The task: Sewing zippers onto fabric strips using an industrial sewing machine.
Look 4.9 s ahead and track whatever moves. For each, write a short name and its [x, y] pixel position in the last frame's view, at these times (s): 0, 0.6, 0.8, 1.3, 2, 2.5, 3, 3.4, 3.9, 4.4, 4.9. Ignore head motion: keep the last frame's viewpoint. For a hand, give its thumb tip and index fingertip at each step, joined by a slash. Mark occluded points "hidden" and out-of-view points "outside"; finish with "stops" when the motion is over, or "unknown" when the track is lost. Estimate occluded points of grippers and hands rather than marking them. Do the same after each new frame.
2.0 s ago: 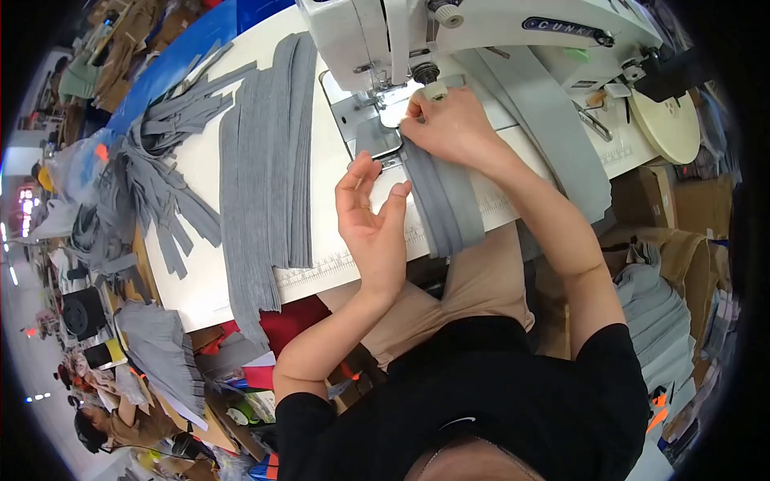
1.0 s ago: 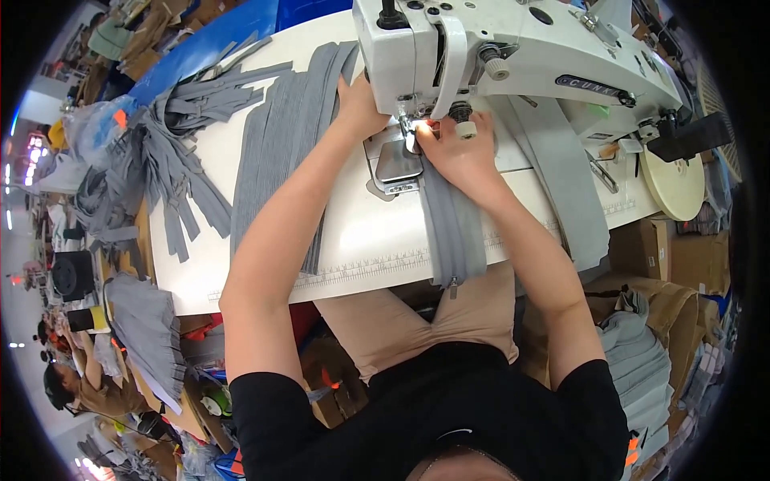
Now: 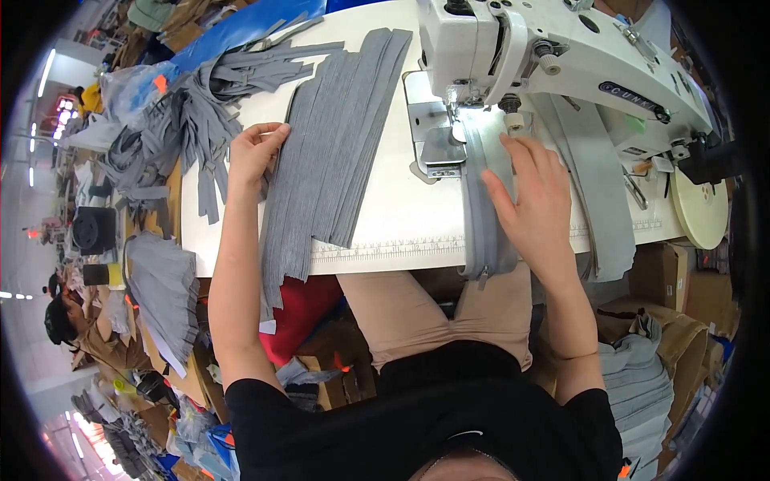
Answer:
grey zipper with light grey fabric panel: [488, 198] [500, 183] [500, 183] [500, 183] [500, 183] [500, 183] [491, 177] [487, 175] [484, 204] [489, 206] [488, 211]
narrow grey fabric strip: [274, 180] [428, 242] [448, 232] [466, 214] [462, 214] [460, 209] [457, 213] [455, 219] [462, 218] stops
left hand: [287, 129]/[282, 131] [419, 166]/[407, 170] [425, 162]/[428, 182] [457, 189]/[452, 197] [457, 181]/[458, 179] [438, 127]/[436, 123] [440, 173]/[447, 152] [439, 174]/[449, 152] [437, 165]/[448, 144] [440, 129]/[432, 119] [439, 122]/[432, 112]
right hand: [492, 175]/[507, 140] [421, 217]/[406, 208] [444, 236]/[427, 228] [474, 207]/[486, 189] [461, 212]/[456, 213] [467, 180]/[473, 180] [463, 172]/[476, 174] [456, 169]/[467, 165] [463, 157]/[481, 154] stops

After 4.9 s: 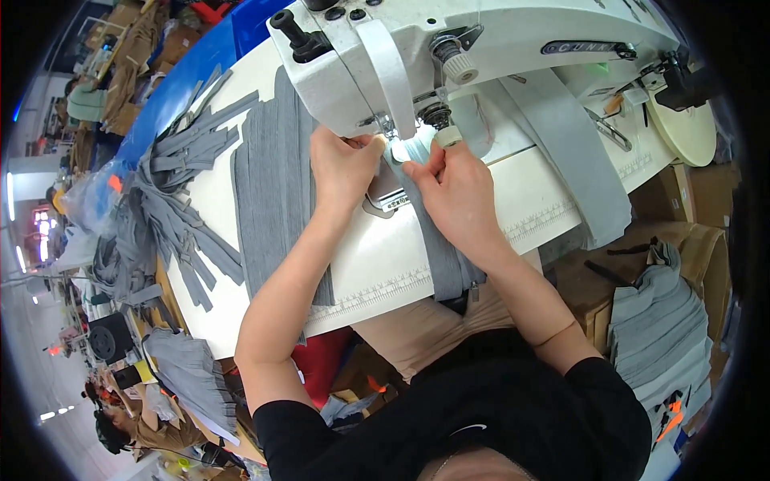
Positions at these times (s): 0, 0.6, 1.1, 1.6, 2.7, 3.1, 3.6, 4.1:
grey zipper with light grey fabric panel: [457, 222] [453, 188] [450, 201] [455, 210] [465, 249] [471, 260] [461, 244] [463, 249]
narrow grey fabric strip: [436, 234] [425, 230] [393, 250] [401, 266] [432, 266] [433, 276] [422, 280] [423, 274]
left hand: [378, 140]/[368, 132] [395, 206]/[378, 212] [371, 243]/[396, 249] [376, 296]/[419, 289] [479, 326]/[477, 322] [460, 311]/[465, 303] [446, 300]/[446, 289] [448, 286]/[450, 298]
right hand: [411, 168]/[436, 164] [432, 206]/[454, 198] [461, 293]/[481, 291] [460, 314]/[488, 313] [491, 349]/[498, 341] [501, 363]/[495, 364] [487, 358]/[485, 359] [490, 368]/[485, 366]

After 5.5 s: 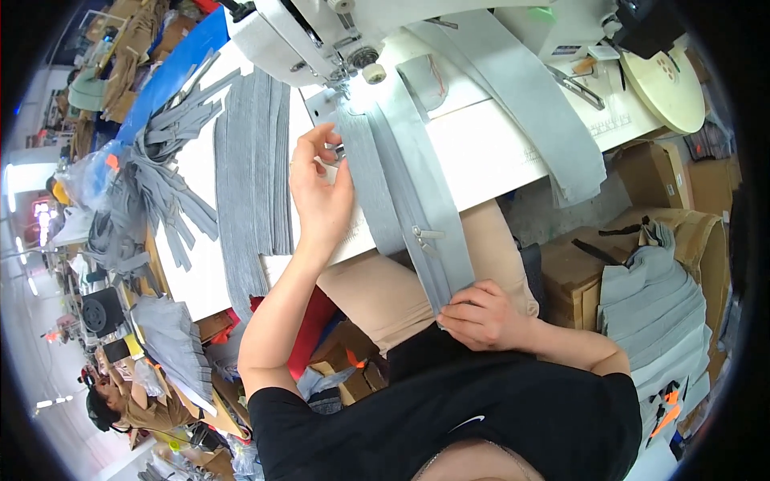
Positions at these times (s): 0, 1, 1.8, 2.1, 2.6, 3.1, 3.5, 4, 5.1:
grey zipper with light grey fabric panel: [419, 192] [421, 182] [414, 164] [416, 159] [413, 157] [406, 141] [402, 132] [394, 115] hidden
narrow grey fabric strip: [369, 186] [380, 181] [381, 182] [388, 181] [378, 177] [379, 162] [377, 155] [371, 140] hidden
left hand: [344, 163]/[339, 140] [354, 149]/[355, 139] [371, 159]/[356, 141] [378, 163]/[363, 130] [351, 149]/[357, 138] [356, 146]/[360, 135] [358, 148]/[364, 128] [358, 147]/[363, 128] [366, 144]/[361, 132]
right hand: [448, 325]/[443, 319] [448, 314]/[439, 308] [432, 273]/[420, 259] [431, 271]/[421, 258] [440, 266]/[428, 255] [426, 229]/[417, 219] [415, 201]/[405, 190] [400, 174]/[394, 167] [534, 84]/[536, 75]

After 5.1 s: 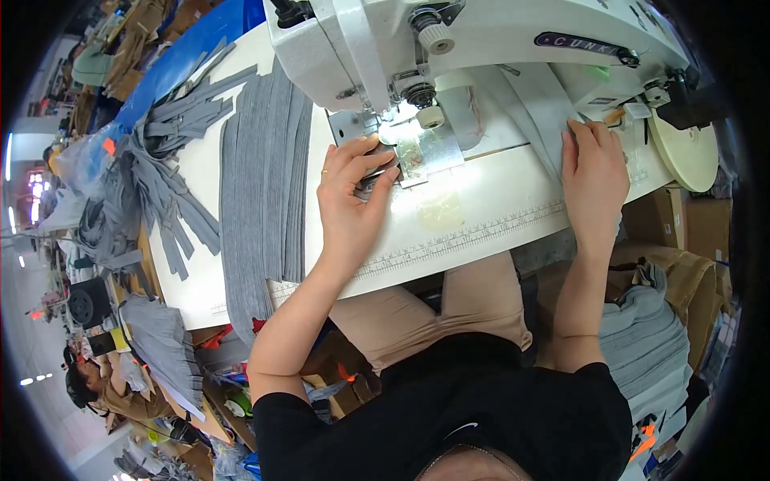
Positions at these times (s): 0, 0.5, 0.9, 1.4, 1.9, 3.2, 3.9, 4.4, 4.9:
wide light grey fabric strip: [556, 126] [565, 142] [481, 247] [451, 258] [451, 260] [405, 309] [443, 278] [472, 252] [455, 241]
grey zipper: hidden hidden hidden hidden hidden [331, 252] [415, 300] [443, 266] [431, 253]
left hand: [392, 172]/[388, 159] [398, 180]/[397, 171] [464, 196]/[455, 164] [435, 225]/[449, 214] [205, 207]/[189, 216] [280, 197]/[312, 192] [428, 292]/[420, 275] [441, 267]/[438, 264] [432, 242]/[427, 230]
right hand: [570, 135]/[573, 125] [586, 143]/[594, 144] [465, 345]/[465, 333] [450, 231]/[459, 211] [456, 215]/[464, 216] [389, 307]/[389, 301] [424, 289]/[431, 280] [457, 264]/[463, 243] [452, 237]/[461, 227]

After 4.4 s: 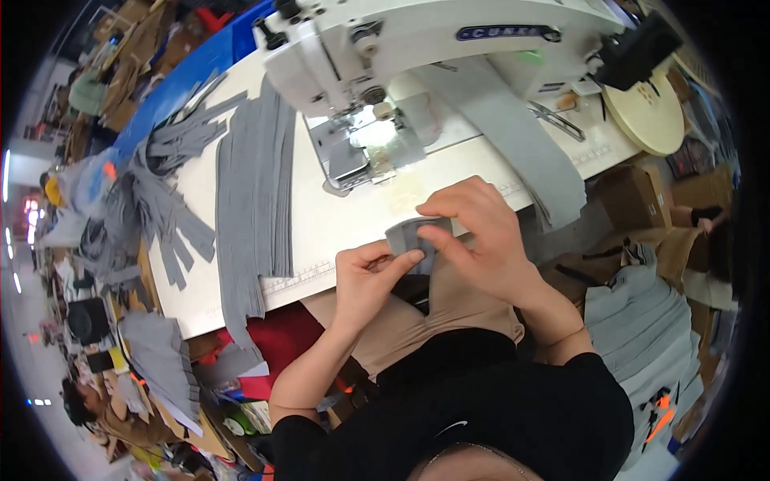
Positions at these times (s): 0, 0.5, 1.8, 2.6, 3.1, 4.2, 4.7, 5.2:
wide light grey fabric strip: [440, 231] [414, 220] [422, 222] [429, 213] [427, 204] [431, 197] [399, 187] [394, 167]
grey zipper: [415, 247] [397, 233] [395, 236] [400, 218] [402, 209] [409, 199] [381, 196] [373, 169]
narrow grey fabric strip: hidden hidden hidden hidden hidden hidden [220, 242] [350, 223]
left hand: [417, 253]/[414, 251] [403, 227]/[398, 217] [390, 224]/[394, 220] [368, 195]/[348, 169] [317, 143]/[321, 120] [226, 186]/[215, 178] [216, 197]/[213, 198] [323, 198]/[331, 197]
right hand: [424, 238]/[425, 217] [415, 212]/[420, 200] [399, 214]/[411, 210] [388, 164]/[400, 161] [375, 130]/[385, 128] [380, 127]/[395, 116] [398, 154]/[406, 120] [335, 228]/[334, 216]

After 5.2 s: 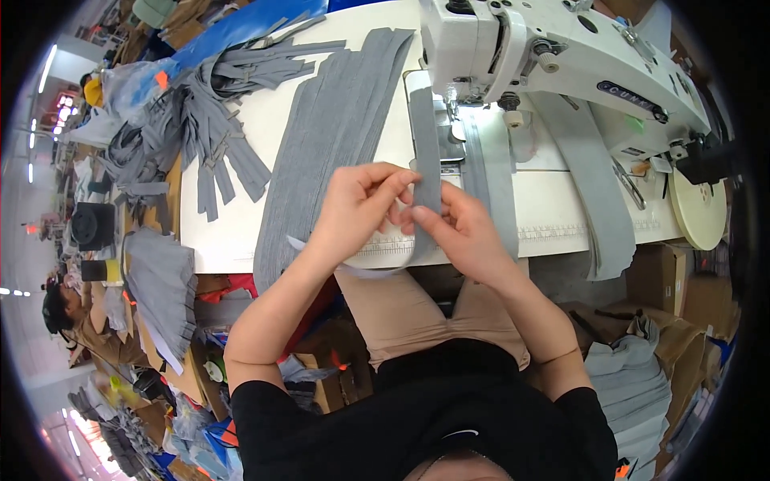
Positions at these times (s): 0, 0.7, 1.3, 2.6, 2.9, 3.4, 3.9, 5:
wide light grey fabric strip: [499, 186] [499, 186] [499, 186] [495, 178] [496, 175] [497, 185] [501, 200] [506, 203]
grey zipper: [474, 178] [474, 178] [474, 178] [472, 185] [473, 181] [476, 209] [478, 218] [481, 216]
narrow grey fabric strip: [426, 210] [455, 225] [457, 238] [449, 219] [449, 223] [454, 220] stops
left hand: [409, 177]/[412, 177] [443, 188]/[437, 177] [448, 187]/[449, 184] [436, 168]/[447, 147] [432, 172]/[445, 151] [435, 174]/[446, 154] [435, 137]/[434, 122] [437, 118]/[430, 111]
right hand: [412, 210]/[409, 197] [464, 206]/[472, 178] [460, 203]/[463, 193] [458, 171]/[470, 170] [454, 165]/[469, 160] [460, 165]/[474, 155] [461, 151]/[476, 154] [464, 156]/[479, 157]

